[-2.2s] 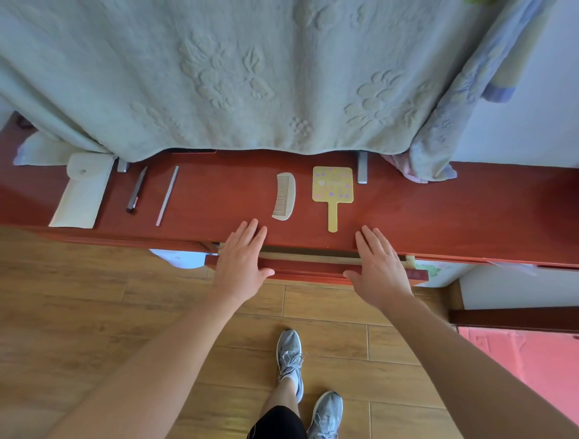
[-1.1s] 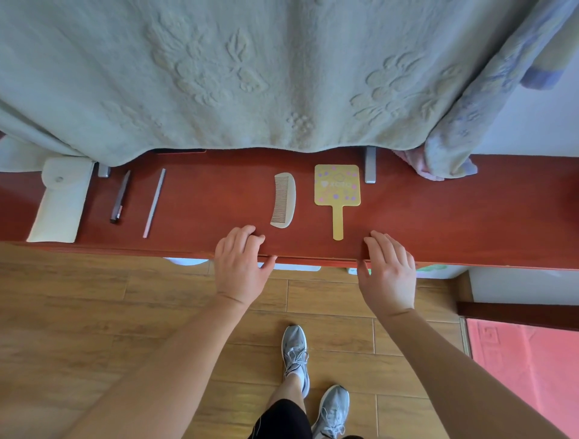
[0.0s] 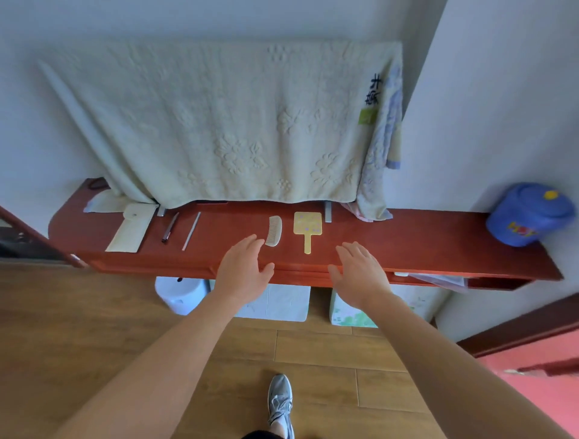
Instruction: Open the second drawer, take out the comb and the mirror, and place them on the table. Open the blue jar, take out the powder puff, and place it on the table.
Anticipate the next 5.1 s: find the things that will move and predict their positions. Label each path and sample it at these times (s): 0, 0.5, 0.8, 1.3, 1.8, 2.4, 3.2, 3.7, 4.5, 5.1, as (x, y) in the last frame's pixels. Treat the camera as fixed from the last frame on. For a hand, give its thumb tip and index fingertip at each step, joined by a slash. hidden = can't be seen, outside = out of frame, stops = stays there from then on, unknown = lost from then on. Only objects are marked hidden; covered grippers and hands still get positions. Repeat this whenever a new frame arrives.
blue jar lid with yellow knob: (545, 199) (545, 199) (545, 199) (545, 199) (545, 199) (545, 199) (545, 199) (545, 199) (562, 194) (517, 191)
left hand: (272, 261)/(260, 236) (283, 256)/(271, 229) (287, 243)/(281, 223) (299, 236)/(296, 220) (402, 243)/(393, 219) (466, 210)/(458, 197) (537, 186)/(531, 176) (553, 189)/(558, 182) (558, 186)/(556, 190) (512, 187)/(513, 187)
right hand: (333, 261)/(338, 245) (371, 260)/(373, 248) (378, 253)/(379, 258) (389, 255)/(388, 260) (499, 264)/(492, 259) (561, 238)/(563, 247) outside (559, 212)/outside (555, 216)/(570, 212) (556, 217)/(573, 213)

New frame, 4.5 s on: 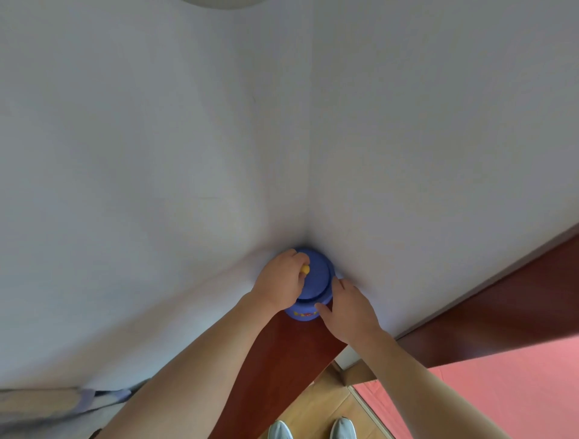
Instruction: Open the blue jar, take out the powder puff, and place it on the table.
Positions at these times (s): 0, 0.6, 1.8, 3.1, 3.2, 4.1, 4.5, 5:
blue jar lid with yellow knob: (308, 274) (265, 308) (268, 326) stops
round white powder puff: hidden (303, 287) (303, 287) (308, 285) (310, 285) (312, 285) (308, 281) (280, 290)
left hand: (299, 268)/(301, 270) (258, 302)/(261, 298) (263, 324)/(263, 320) (307, 279)/(305, 274) (309, 279)/(306, 274) (302, 282)/(306, 284) (296, 270)/(303, 268) (262, 283)/(271, 281)

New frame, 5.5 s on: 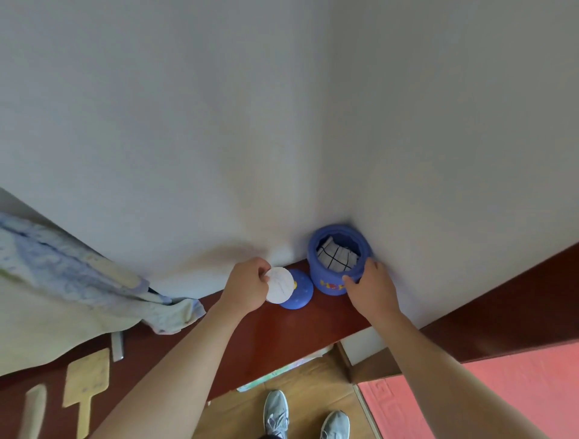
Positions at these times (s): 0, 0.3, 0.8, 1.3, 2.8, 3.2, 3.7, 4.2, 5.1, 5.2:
blue jar lid with yellow knob: (296, 289) (296, 289) (296, 289) (296, 289) (296, 289) (296, 289) (294, 289) (289, 266) (342, 249) (342, 249)
round white powder puff: (278, 285) (263, 302) (257, 313) stops
left hand: (260, 277)/(267, 270) (247, 294)/(255, 288) (242, 305)/(249, 300) (241, 304)/(246, 299) (243, 300)/(248, 292) (282, 292)/(280, 280) (288, 286)/(287, 290) (284, 260)/(287, 257) (342, 245)/(341, 242) (343, 246)/(342, 244)

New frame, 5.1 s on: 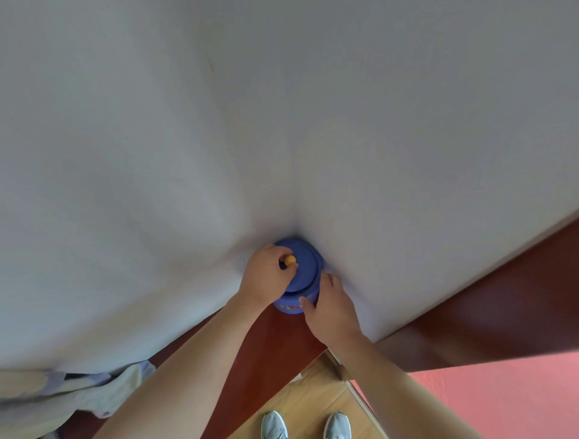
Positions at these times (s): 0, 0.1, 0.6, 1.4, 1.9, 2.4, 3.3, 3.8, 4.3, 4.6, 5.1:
left hand: (292, 262)/(291, 258) (293, 263)/(291, 260) (293, 266)/(292, 262) (263, 282)/(259, 264) (250, 296)/(238, 268) (195, 359)/(198, 326) outside outside unknown
right hand: (301, 297)/(316, 273) (302, 296)/(315, 272) (302, 296)/(317, 271) (299, 298)/(316, 268) (289, 297)/(299, 261) (286, 342)/(294, 301) outside outside unknown

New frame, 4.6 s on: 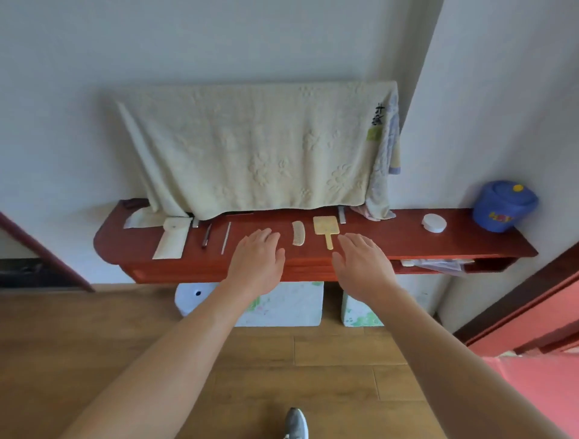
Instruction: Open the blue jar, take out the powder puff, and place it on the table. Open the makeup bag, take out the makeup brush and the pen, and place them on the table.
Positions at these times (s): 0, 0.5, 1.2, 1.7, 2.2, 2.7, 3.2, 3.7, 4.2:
cream makeup bag: (172, 238) (172, 238) (172, 238) (172, 238) (172, 238) (168, 240) (162, 221) (188, 194) (203, 190)
left hand: (280, 248)/(275, 234) (188, 265)/(188, 252) (139, 234)/(141, 239) (143, 226)/(145, 225) (164, 235)/(157, 233) (167, 238)/(165, 234) (161, 222)/(160, 215) (189, 194)/(186, 185) (203, 192)/(202, 181)
right hand: (339, 250)/(340, 245) (250, 262)/(256, 263) (190, 234)/(199, 232) (172, 222)/(178, 223) (170, 230)/(172, 219) (177, 234)/(174, 230) (172, 211)/(168, 211) (201, 179)/(196, 179) (218, 166)/(215, 166)

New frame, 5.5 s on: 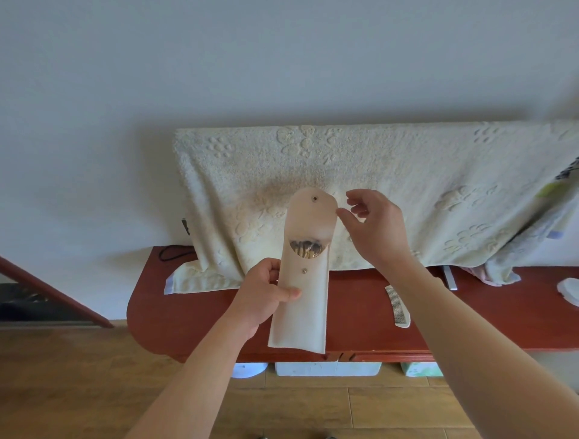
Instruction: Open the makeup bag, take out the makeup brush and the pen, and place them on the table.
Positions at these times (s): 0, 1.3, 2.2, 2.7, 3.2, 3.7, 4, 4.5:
cream makeup bag: (303, 285) (297, 294) (302, 294) (283, 304) (278, 290) (288, 292) stops
makeup brush in clear sleeve: hidden (303, 240) (321, 230) (329, 223) (324, 277) (320, 300) (318, 306) (317, 306)
left hand: (299, 297)/(292, 273) (291, 304)/(292, 275) (296, 307)/(298, 277) (277, 314)/(280, 286) (274, 302)/(273, 275) (283, 304)/(281, 278) (284, 305)/(280, 281) (285, 309)/(281, 284)
right hand: (340, 209)/(346, 194) (317, 226)/(313, 228) (328, 207)/(329, 215) (345, 190)/(344, 199) (325, 255)/(327, 260) (320, 281)/(322, 284) (316, 287)/(319, 288) (319, 284)/(320, 277)

